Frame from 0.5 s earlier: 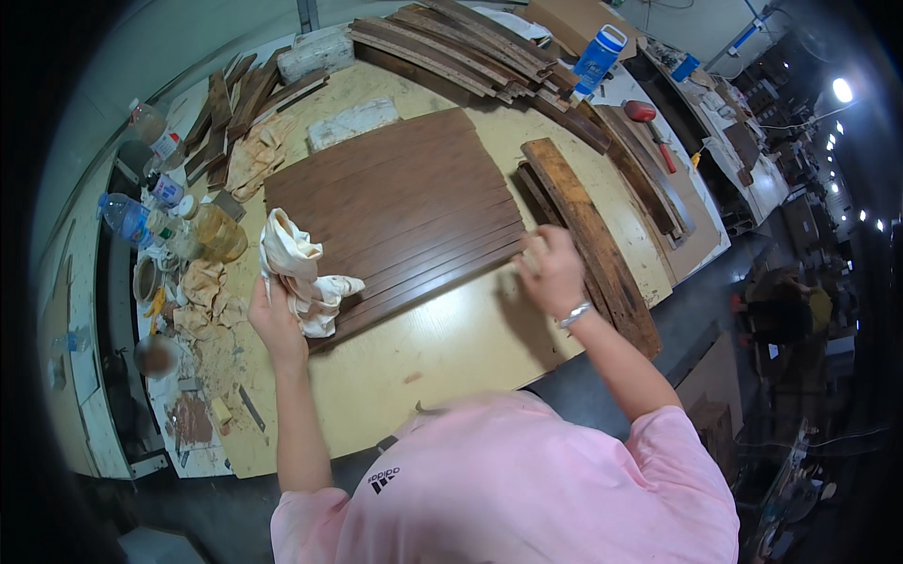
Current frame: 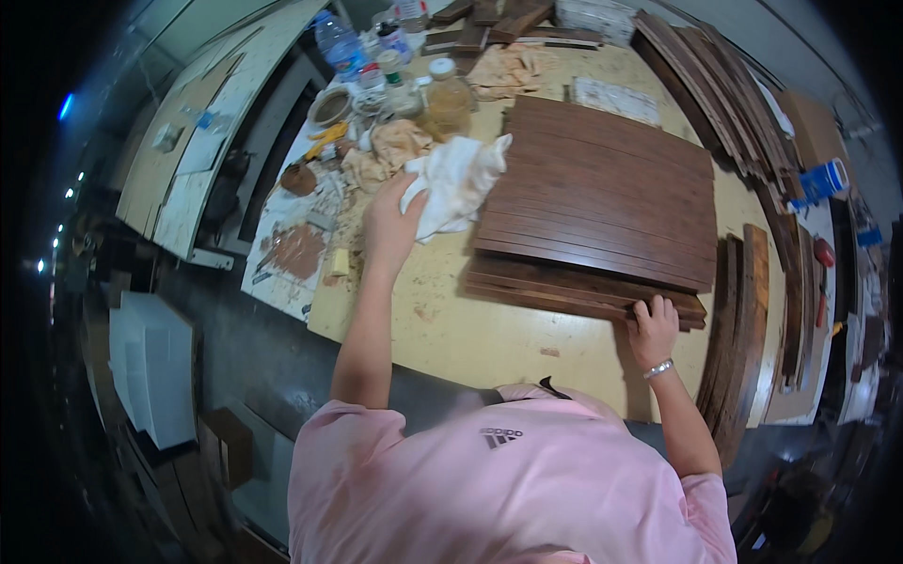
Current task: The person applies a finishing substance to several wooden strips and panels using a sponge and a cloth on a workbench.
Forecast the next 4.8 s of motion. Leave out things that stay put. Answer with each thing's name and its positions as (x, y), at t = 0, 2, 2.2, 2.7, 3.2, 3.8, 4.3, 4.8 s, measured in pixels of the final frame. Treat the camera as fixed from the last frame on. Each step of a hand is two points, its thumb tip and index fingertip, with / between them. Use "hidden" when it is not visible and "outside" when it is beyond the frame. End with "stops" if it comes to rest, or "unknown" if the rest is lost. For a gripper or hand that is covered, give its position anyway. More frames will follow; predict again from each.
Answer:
white cloth: (454, 183) (479, 189) (479, 189) (479, 189) (479, 189) (472, 171) (644, 307) (622, 324)
small yellow sponge: (340, 262) (659, 280) (629, 377) (679, 310) (480, 144) (376, 230) stops
mottled brown wooden strip: (586, 288) (666, 235) (702, 222) (657, 256) (595, 295) (620, 254) (669, 208) (694, 208)
left hand: (419, 194)/(408, 178) (642, 298)/(644, 290) (617, 378)/(625, 369) (656, 312)/(666, 302) (470, 155)/(463, 145) (455, 201)/(449, 174) (622, 342)/(638, 342) (603, 365)/(619, 356)
right hand: (629, 317)/(636, 308) (676, 265)/(667, 266) (718, 222)/(700, 224) (653, 250)/(639, 263) (624, 337)/(613, 368) (645, 295)/(636, 311) (683, 242)/(670, 242) (697, 247)/(687, 242)

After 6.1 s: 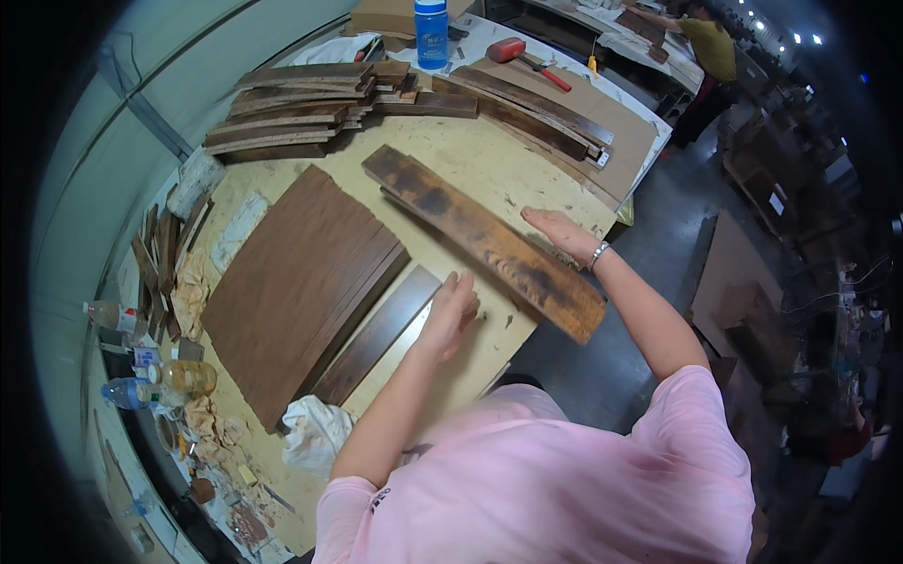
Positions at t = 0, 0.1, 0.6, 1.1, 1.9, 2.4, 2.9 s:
white cloth: (316, 431) (316, 431) (316, 431) (316, 431) (332, 432) (294, 468) (301, 467)
mottled brown wooden strip: (483, 237) (480, 245) (482, 240) (484, 233) (485, 192) stops
left hand: (468, 273)/(455, 278) (469, 261)/(461, 268) (479, 238)/(497, 253) (431, 209)/(459, 215) (297, 397)/(276, 386) (274, 453)/(252, 448) (279, 456)/(265, 455)
right hand: (524, 212)/(520, 217) (516, 214)/(508, 232) (511, 223)/(489, 261) (472, 182)/(446, 220) (413, 348)/(402, 327) (370, 363)/(343, 339) unknown

